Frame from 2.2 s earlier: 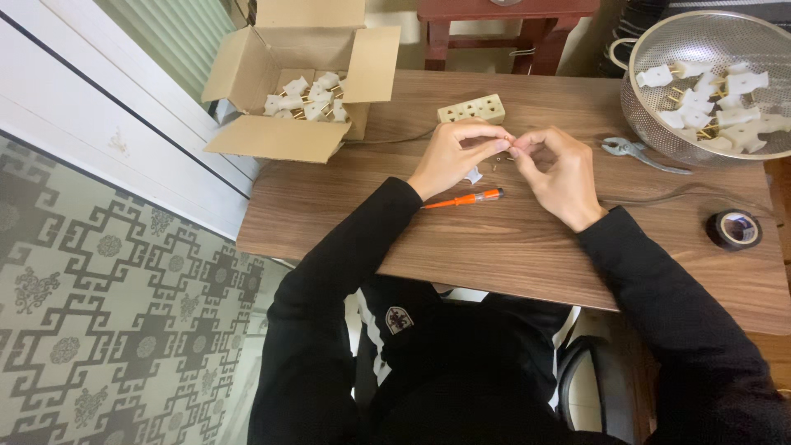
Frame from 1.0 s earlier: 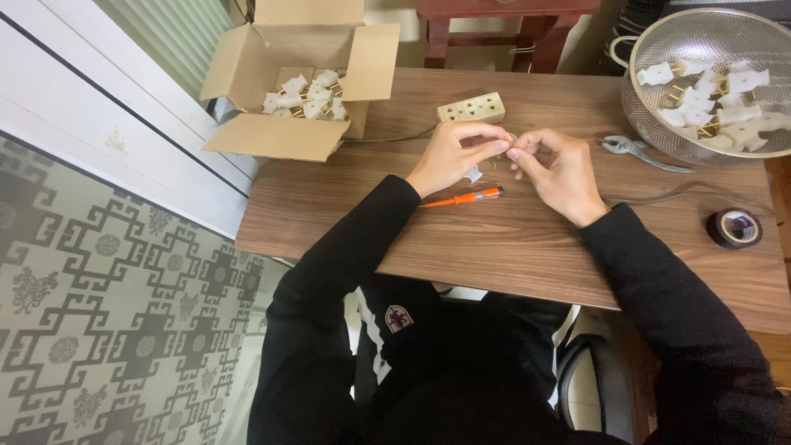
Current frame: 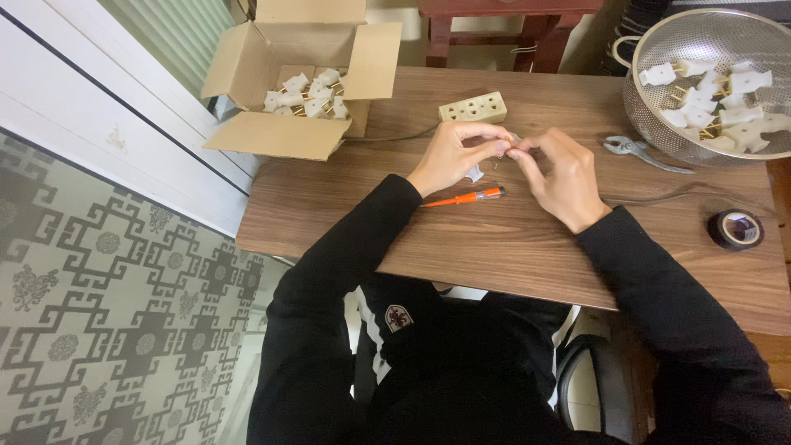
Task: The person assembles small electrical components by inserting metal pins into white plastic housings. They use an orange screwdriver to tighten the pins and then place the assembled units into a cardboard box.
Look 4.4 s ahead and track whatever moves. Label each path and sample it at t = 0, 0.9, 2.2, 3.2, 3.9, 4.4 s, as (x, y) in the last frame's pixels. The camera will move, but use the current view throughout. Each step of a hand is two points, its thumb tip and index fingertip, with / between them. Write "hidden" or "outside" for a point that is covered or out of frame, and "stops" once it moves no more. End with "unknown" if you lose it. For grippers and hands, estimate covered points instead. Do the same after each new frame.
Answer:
brass plug pin: hidden (508, 143) hidden (481, 105) (488, 109) (500, 123)
brass plug pin: hidden (512, 159) (512, 159) (512, 159) (520, 125) (522, 125)
brown electrical cord: (644, 200) (639, 199) (642, 199) (637, 199) (637, 200) (635, 187)
left hand: (508, 145)/(513, 133) (507, 139)/(511, 129) (512, 145)/(515, 136) (490, 116)/(492, 100) (494, 119)/(496, 99) (504, 131)/(508, 115)
right hand: (513, 151)/(518, 149) (519, 147)/(517, 144) (518, 145)/(517, 141) (530, 143)/(532, 137) (526, 140)/(528, 143) (521, 139)/(529, 143)

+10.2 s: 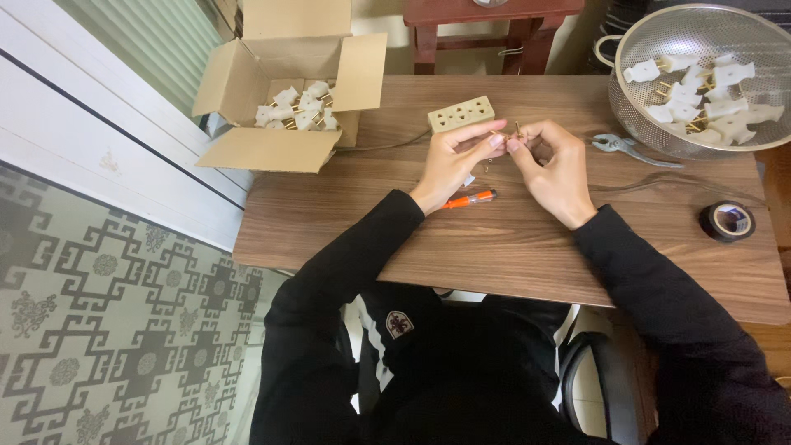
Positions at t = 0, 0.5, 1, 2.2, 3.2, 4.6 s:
brass plug pin: (517, 130) (513, 130) (514, 131) (516, 119) (503, 123) (494, 127)

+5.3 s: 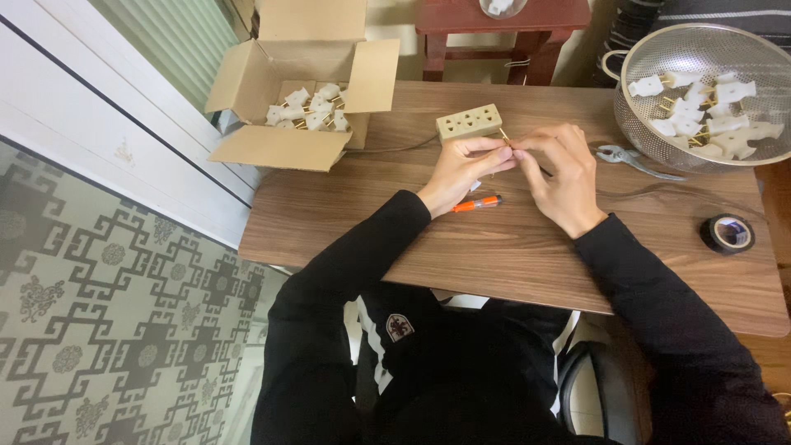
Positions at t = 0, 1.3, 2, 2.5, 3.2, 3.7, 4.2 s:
orange screwdriver: (465, 206) (465, 206) (459, 206) (465, 214) (562, 144) (556, 150) (550, 149)
brown electrical cord: (635, 194) (634, 195) (634, 194) (634, 195) (576, 189) stops
right hand: (518, 150)/(514, 146) (519, 152)/(524, 152) (464, 227)/(467, 212) (466, 218)/(476, 210) (572, 143)/(567, 141) (562, 149)/(556, 143) (559, 155)/(555, 142)

